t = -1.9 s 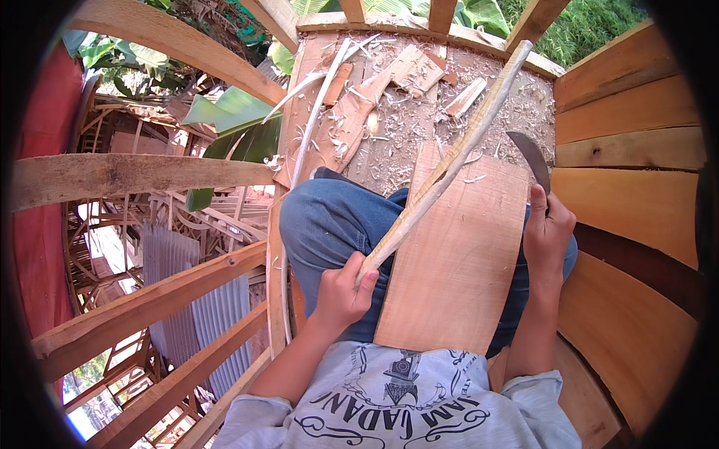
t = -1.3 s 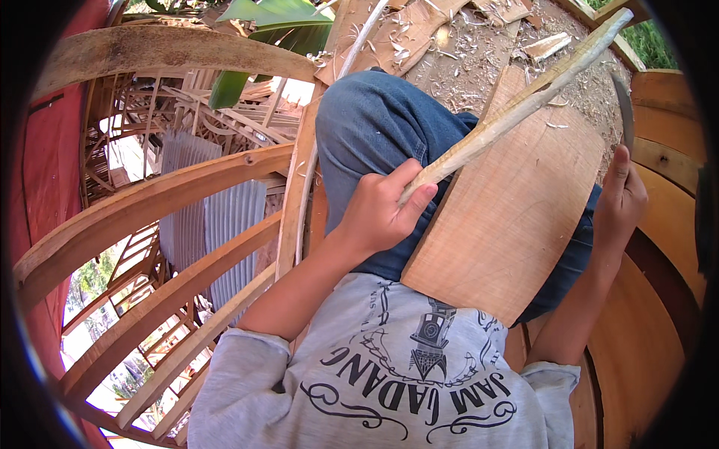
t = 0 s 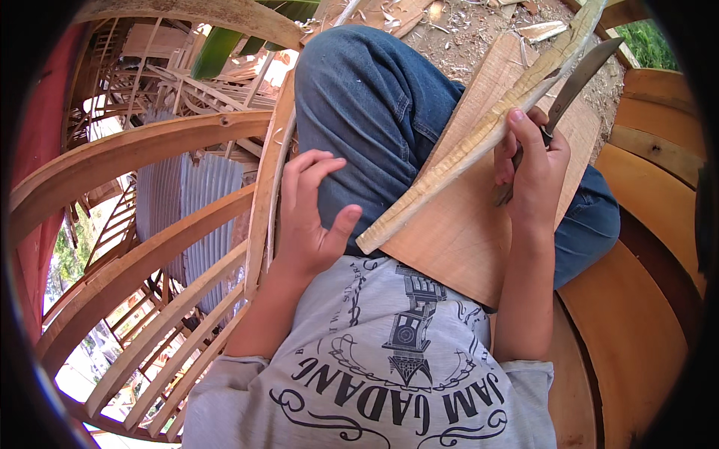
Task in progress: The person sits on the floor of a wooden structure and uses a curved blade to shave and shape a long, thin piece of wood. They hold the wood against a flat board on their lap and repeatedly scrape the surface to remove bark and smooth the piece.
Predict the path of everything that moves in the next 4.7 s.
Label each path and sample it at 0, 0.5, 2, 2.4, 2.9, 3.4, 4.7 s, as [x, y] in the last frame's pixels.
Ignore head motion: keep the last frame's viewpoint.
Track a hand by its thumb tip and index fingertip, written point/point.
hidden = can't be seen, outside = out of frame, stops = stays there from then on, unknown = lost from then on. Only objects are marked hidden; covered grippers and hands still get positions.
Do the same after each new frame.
long thin wooden stick: [494, 126] [519, 147] [490, 96] [496, 100] [526, 98] [553, 105] [558, 105]
curved blade knife: [571, 90] [584, 131] [552, 102] [499, 133] [656, 138] [522, 147] [596, 133]
left hand: [360, 198]/[341, 163] [315, 275]/[320, 261] [418, 185]/[396, 183] [421, 180]/[399, 173] [425, 182]/[401, 174] stops
right hand: [513, 107]/[506, 124] [549, 132]/[542, 143] [532, 140]/[510, 167] [502, 156]/[536, 188] [644, 157]/[626, 192] [519, 157]/[549, 183] [591, 146]/[584, 173]

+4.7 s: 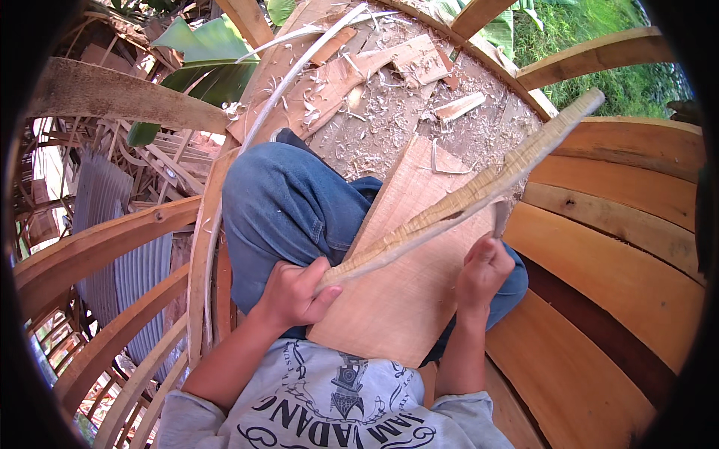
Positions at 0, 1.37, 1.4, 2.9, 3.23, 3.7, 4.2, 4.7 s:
long thin wooden stick: [463, 202] [456, 197] [456, 193] [434, 178] [429, 179] [431, 177] [429, 174] [428, 180]
curved blade knife: [499, 222] [593, 232] [573, 232] [508, 232] [407, 222] [635, 234] [376, 231] [527, 197]
left hand: [340, 285]/[322, 279] [334, 284]/[323, 274] [335, 283]/[323, 275] [332, 283]/[324, 276] [331, 283]/[322, 277] [328, 281]/[314, 285] [326, 271]/[312, 280] [324, 274]/[309, 281]
right hand: [492, 238]/[488, 255] [580, 244]/[551, 264] [547, 251]/[529, 266] [504, 257]/[498, 266] [409, 240]/[442, 251] [609, 240]/[578, 260] [387, 251]/[415, 262] [515, 235]/[508, 256]

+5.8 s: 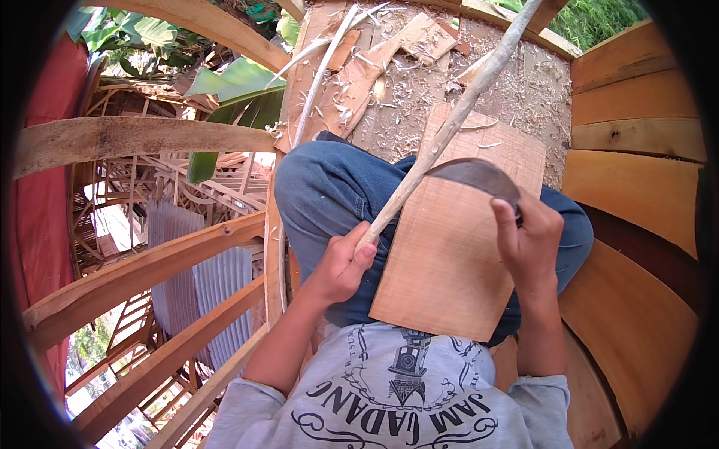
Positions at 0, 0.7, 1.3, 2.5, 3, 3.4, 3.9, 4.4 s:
long thin wooden stick: [452, 126] [463, 143] [467, 140] [457, 139] [474, 144] [460, 140] [444, 128] [533, 138]
curved blade knife: [485, 176] [442, 186] [471, 167] [468, 170] [486, 170] [655, 158] [511, 195] [491, 229]
left hand: [377, 244]/[373, 249] [387, 247]/[377, 246] [390, 242]/[380, 247] [388, 247]/[376, 247] [392, 245]/[379, 250] [384, 248]/[373, 251] [388, 249]/[383, 252] [426, 282]/[422, 260]
right hand: [498, 191]/[517, 209] [450, 208]/[482, 220] [476, 186]/[513, 199] [467, 189]/[509, 200] [484, 184]/[526, 198] [633, 164]/[611, 198] [509, 214]/[514, 221] [483, 247]/[524, 256]

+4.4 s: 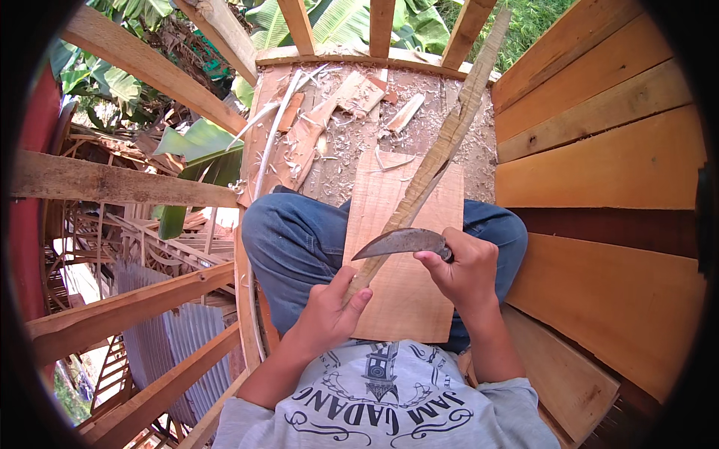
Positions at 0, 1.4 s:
long thin wooden stick: [436, 163] [333, 156]
curved blade knife: [413, 240] [427, 225]
left hand: [369, 291]/[363, 275] [339, 290]/[334, 299]
right hand: [408, 255]/[450, 257] [425, 235]/[446, 250]

